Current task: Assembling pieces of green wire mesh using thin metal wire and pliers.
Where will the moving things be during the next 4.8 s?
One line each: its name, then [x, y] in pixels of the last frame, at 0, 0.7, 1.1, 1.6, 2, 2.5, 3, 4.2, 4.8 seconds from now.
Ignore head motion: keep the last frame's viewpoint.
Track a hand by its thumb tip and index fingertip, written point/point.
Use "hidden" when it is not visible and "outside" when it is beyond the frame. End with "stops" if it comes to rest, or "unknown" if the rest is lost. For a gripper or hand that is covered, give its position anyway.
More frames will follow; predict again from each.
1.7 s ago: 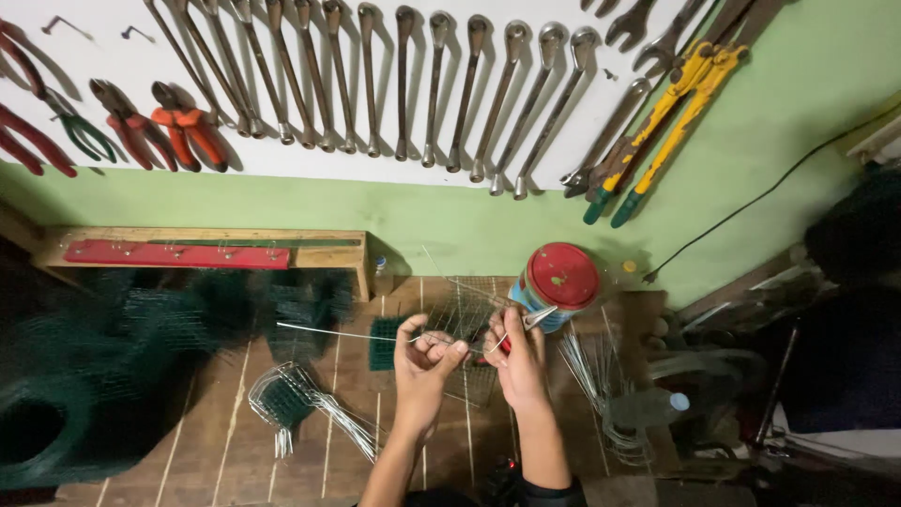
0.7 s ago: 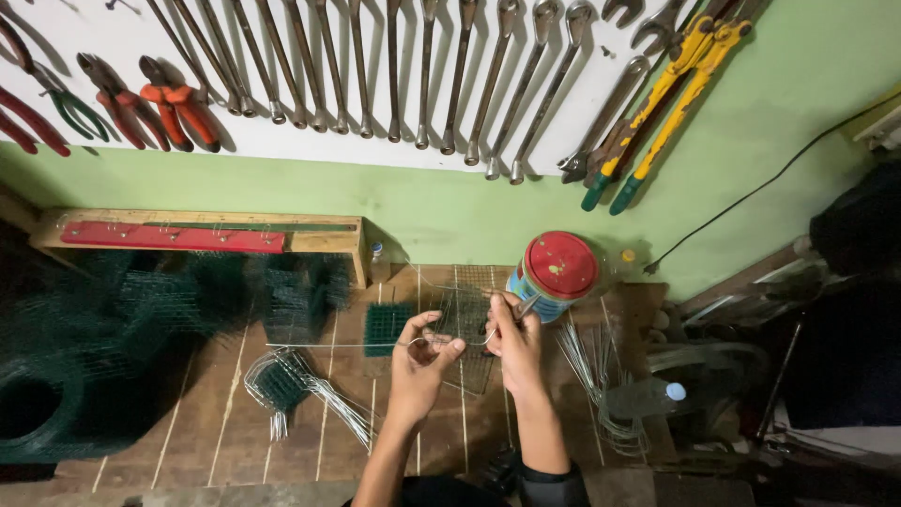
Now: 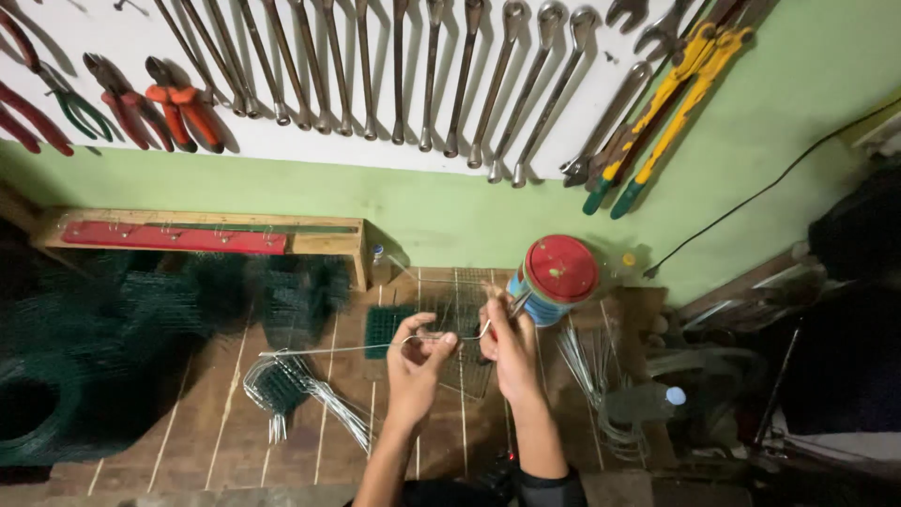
bent metal wire frame with green mesh piece: [448, 313] [430, 301] [431, 296] [426, 293] [415, 292] [405, 304] [410, 306] [401, 300] [398, 303]
red-handled long-nose pliers: [508, 314] [492, 317] [491, 318] [493, 322] [481, 321] [481, 311] [478, 299] [464, 311] [463, 314]
left hand: [451, 339]/[436, 318] [438, 328]/[418, 307] [434, 325]/[414, 301] [428, 321]/[410, 301] [419, 321]/[398, 300] [408, 331]/[388, 313] [413, 329]/[389, 324] [402, 327]/[375, 316] [401, 331]/[378, 320]
right hand: [494, 303]/[485, 292] [468, 315]/[471, 285] [465, 318]/[462, 305] [465, 331]/[473, 294] [454, 322]/[459, 288] [455, 299]/[453, 279] [456, 289]/[448, 288] [428, 314]/[445, 275] [439, 305]/[443, 275]

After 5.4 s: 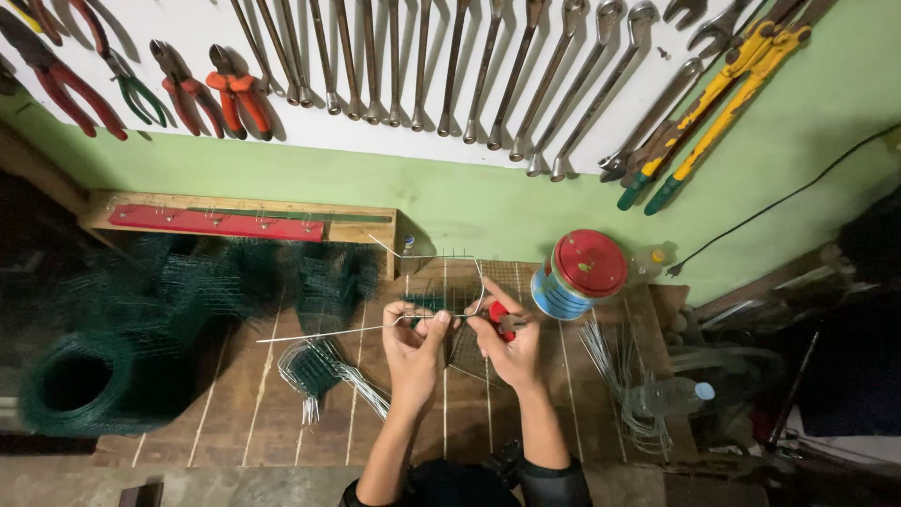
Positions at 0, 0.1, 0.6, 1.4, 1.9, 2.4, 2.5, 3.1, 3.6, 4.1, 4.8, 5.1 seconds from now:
bent metal wire frame with green mesh piece: [439, 287] [441, 286] [442, 288] [441, 289] [429, 288] [417, 285] [416, 286] [417, 289] [426, 293] [452, 297] [465, 283] [465, 286]
red-handled long-nose pliers: [505, 321] [504, 322] [504, 317] [501, 315] [500, 313] [489, 327] [488, 328] [484, 340] [488, 339] [513, 334] [529, 315] [529, 320]
left hand: [443, 317]/[419, 308] [443, 317]/[419, 307] [448, 319]/[421, 308] [446, 320]/[422, 313] [435, 317]/[410, 312] [427, 314]/[401, 311] [427, 315]/[401, 312] [426, 313]/[399, 309] [438, 318]/[411, 311] [465, 318]/[438, 314] [478, 309]/[451, 311] [481, 312]/[454, 312]
right hand: [475, 322]/[484, 281] [475, 323]/[483, 285] [476, 318]/[484, 280] [472, 312]/[483, 278] [471, 313]/[478, 281] [456, 322]/[454, 311] [458, 323]/[454, 312] [456, 323]/[464, 305] [464, 325]/[463, 318] [499, 326]/[489, 316] [497, 315]/[491, 314] [499, 317]/[496, 309]

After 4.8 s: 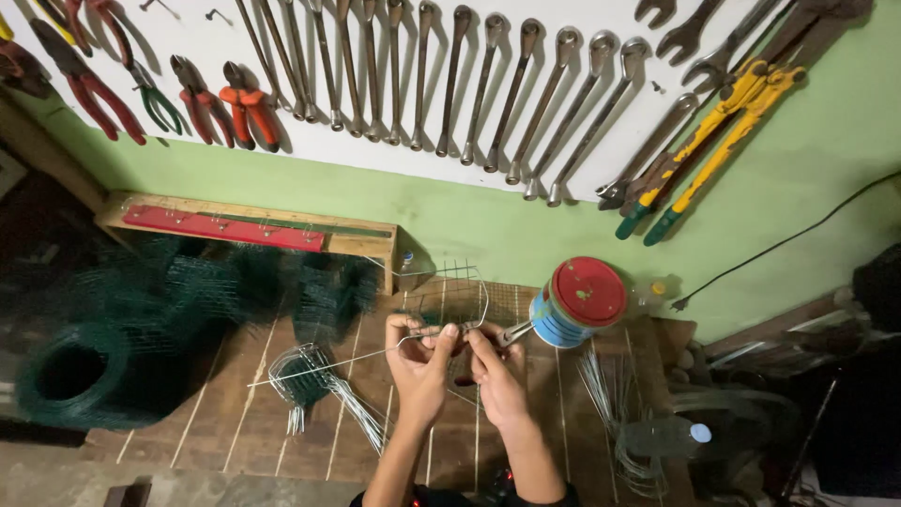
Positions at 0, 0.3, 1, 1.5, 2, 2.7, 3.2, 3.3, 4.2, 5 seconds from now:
bent metal wire frame with green mesh piece: [442, 301] [443, 305] [436, 310] [436, 309] [436, 313] [454, 319] [452, 313] [446, 319] [458, 339] [449, 322]
red-handled long-nose pliers: [505, 338] [507, 344] [494, 342] [480, 335] [480, 337] [497, 342] [498, 343] [495, 350] [491, 389] [487, 351]
left hand: [451, 328]/[423, 328] [454, 331]/[428, 329] [454, 332]/[427, 331] [456, 333]/[428, 336] [458, 336]/[428, 340] [470, 345]/[446, 338] [473, 343]/[444, 338] [472, 344]/[442, 344] [473, 347]/[455, 352] [471, 342]/[440, 352]
right hand: [473, 336]/[468, 334] [477, 338]/[475, 330] [477, 336]/[474, 323] [475, 337]/[468, 334] [473, 339]/[469, 336] [480, 348]/[488, 330] [496, 354]/[498, 338] [500, 356]/[493, 344] [495, 353]/[480, 374] [485, 350]/[477, 345]

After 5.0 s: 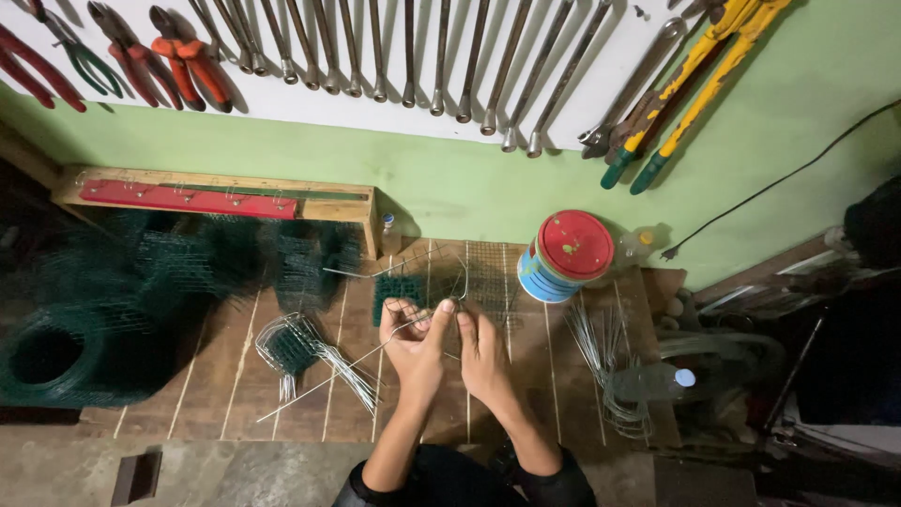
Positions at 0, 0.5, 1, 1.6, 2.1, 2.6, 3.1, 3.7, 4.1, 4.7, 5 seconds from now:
bent metal wire frame with green mesh piece: [425, 284] [422, 278] [409, 279] [393, 278] [393, 285] [394, 285] [397, 277] [380, 268] [381, 265] stops
red-handled long-nose pliers: [466, 313] [463, 313] [451, 312] [432, 311] [435, 311] [456, 308] [440, 311] [435, 309] [431, 303] stops
left hand: [448, 305]/[416, 315] [441, 305]/[416, 311] [424, 308]/[401, 301] [399, 304]/[382, 299] [393, 312]/[375, 307] [399, 315]/[383, 298] [379, 297]/[387, 274] [385, 301]/[383, 282] [392, 295]/[385, 279] [390, 289]/[392, 280] [388, 289]/[393, 281]
right hand: [463, 312]/[456, 306] [457, 312]/[455, 311] [441, 313]/[442, 311] [421, 312]/[431, 306] [412, 313]/[429, 299] [448, 299]/[440, 285] [423, 297]/[413, 293] [411, 303]/[413, 287] [414, 294]/[420, 285] [417, 296]/[414, 286] [414, 298]/[413, 292]

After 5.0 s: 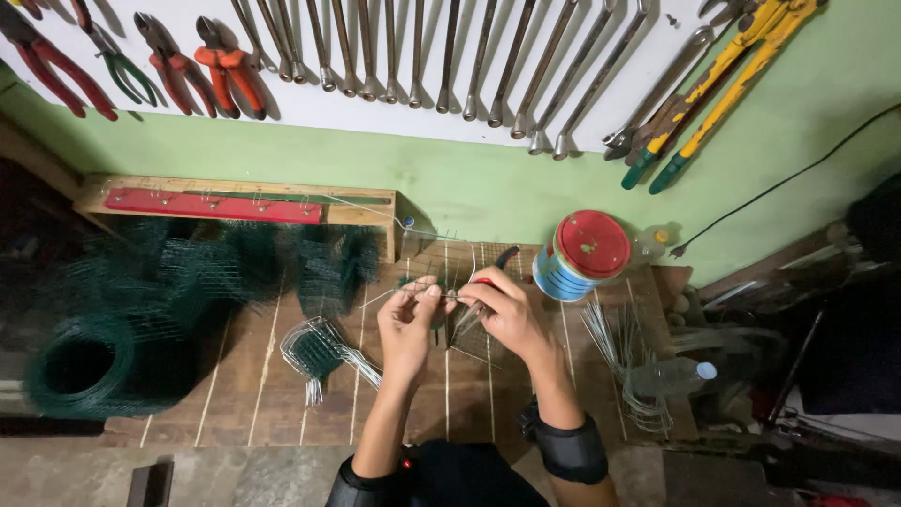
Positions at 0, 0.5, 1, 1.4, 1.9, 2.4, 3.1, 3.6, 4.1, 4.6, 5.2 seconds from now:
bent metal wire frame with green mesh piece: [434, 265] [437, 267] [431, 264] [423, 265] [422, 264] [419, 267] [413, 268] [406, 271] [405, 275] [405, 269] [418, 268]
red-handled long-nose pliers: [477, 300] [480, 302] [479, 303] [471, 306] [472, 306] [483, 305] [465, 292] [445, 302] [443, 301] [457, 304] [473, 290]
left hand: [433, 289]/[436, 281] [437, 291]/[438, 282] [434, 291]/[431, 278] [432, 294]/[422, 278] [429, 297]/[419, 281] [429, 298]/[418, 280] [427, 298]/[416, 282] [417, 295]/[406, 284] [422, 298]/[411, 289] [417, 299]/[408, 283] [425, 298]/[411, 276]
right hand: [463, 298]/[464, 291] [467, 298]/[470, 293] [467, 297]/[466, 288] [460, 292]/[457, 288] [447, 300]/[451, 287] [439, 305]/[456, 282] [458, 294]/[452, 292] [445, 310]/[446, 296] [443, 303]/[436, 301] [443, 300]/[452, 279] [448, 303]/[455, 273]

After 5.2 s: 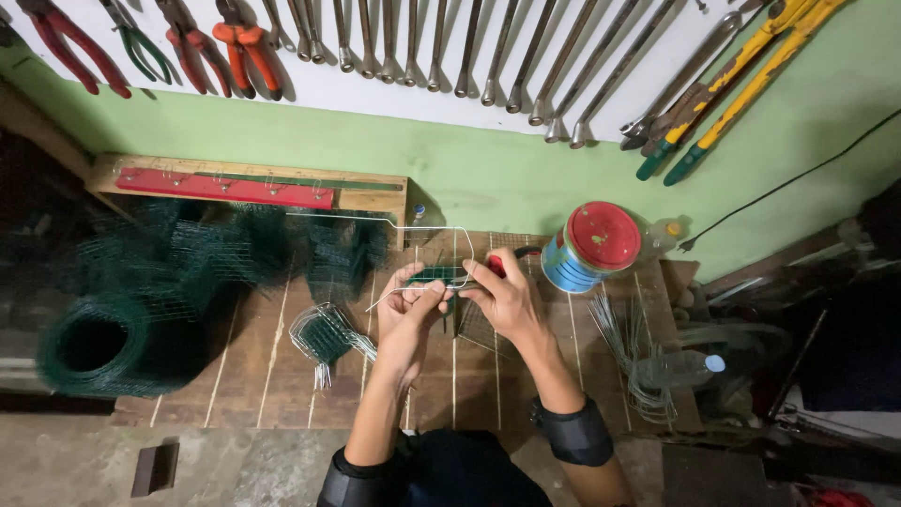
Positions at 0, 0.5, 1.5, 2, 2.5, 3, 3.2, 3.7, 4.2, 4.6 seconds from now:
bent metal wire frame with green mesh piece: [431, 256] [418, 259] [424, 262] [425, 264] [416, 268] [417, 279] [416, 273] [412, 257] [434, 258] [453, 260]
red-handled long-nose pliers: [486, 280] [466, 296] [474, 291] [473, 293] [462, 297] [455, 295] [454, 296] [465, 294] [483, 290] [497, 287]
left hand: [438, 287]/[424, 264] [432, 290]/[414, 269] [439, 293]/[419, 272] [440, 294]/[427, 278] [437, 298]/[420, 289] [436, 297]/[421, 295] [434, 296]/[419, 293] [426, 284]/[412, 272] [434, 289]/[430, 272] [449, 293]/[446, 275]
right hand: [460, 293]/[468, 262] [450, 291]/[457, 274] [456, 296]/[460, 269] [456, 292]/[462, 270] [453, 287]/[457, 277] [453, 296]/[450, 298] [453, 297]/[453, 301] [456, 294]/[463, 277] [456, 301]/[466, 273] [470, 306]/[482, 275]

